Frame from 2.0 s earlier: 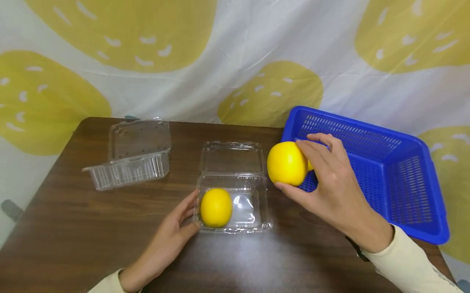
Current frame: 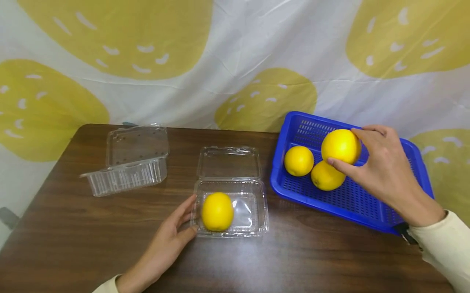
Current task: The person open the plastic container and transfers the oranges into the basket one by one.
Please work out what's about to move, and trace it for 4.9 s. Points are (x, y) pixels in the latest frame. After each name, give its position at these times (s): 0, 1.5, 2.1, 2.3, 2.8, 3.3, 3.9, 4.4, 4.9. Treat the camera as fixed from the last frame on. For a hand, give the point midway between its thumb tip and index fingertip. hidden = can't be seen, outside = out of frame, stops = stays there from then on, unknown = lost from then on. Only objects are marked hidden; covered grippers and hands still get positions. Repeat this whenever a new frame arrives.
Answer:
yellow-orange citrus fruit: (341, 148) (361, 150) (361, 155) (360, 157) (350, 162) (339, 159) stops
right hand: (337, 150) (357, 148) (357, 153) (355, 156) (354, 152) (349, 146) (341, 144) (333, 146) (318, 154)

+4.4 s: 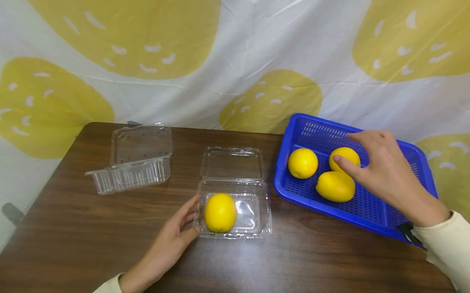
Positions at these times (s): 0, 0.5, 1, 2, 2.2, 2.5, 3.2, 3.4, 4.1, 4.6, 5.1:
right hand: (338, 148) (323, 157) (304, 167) (283, 177) (280, 179) (269, 184) (236, 202) (232, 204) (224, 203) (220, 208) (220, 208)

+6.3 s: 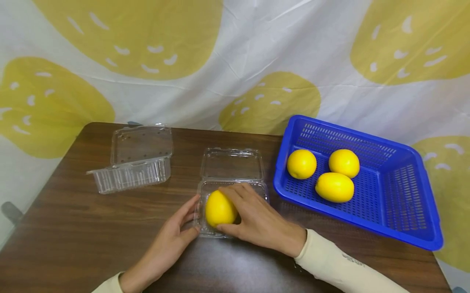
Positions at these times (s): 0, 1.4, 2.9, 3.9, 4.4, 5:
yellow-orange citrus fruit: (221, 209) (231, 208) (257, 191) (295, 169) (312, 161) (327, 157)
right hand: (222, 204) (231, 204) (258, 189) (293, 169) (308, 160) (320, 155)

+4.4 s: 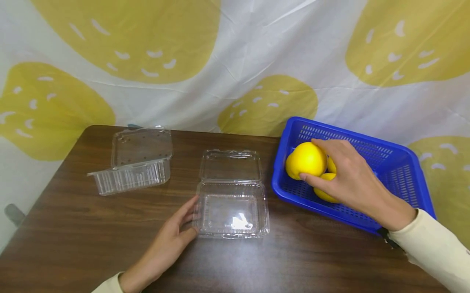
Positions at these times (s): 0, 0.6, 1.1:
yellow-orange citrus fruit: (309, 161) (324, 157) hidden
right hand: (305, 160) (318, 156) unknown

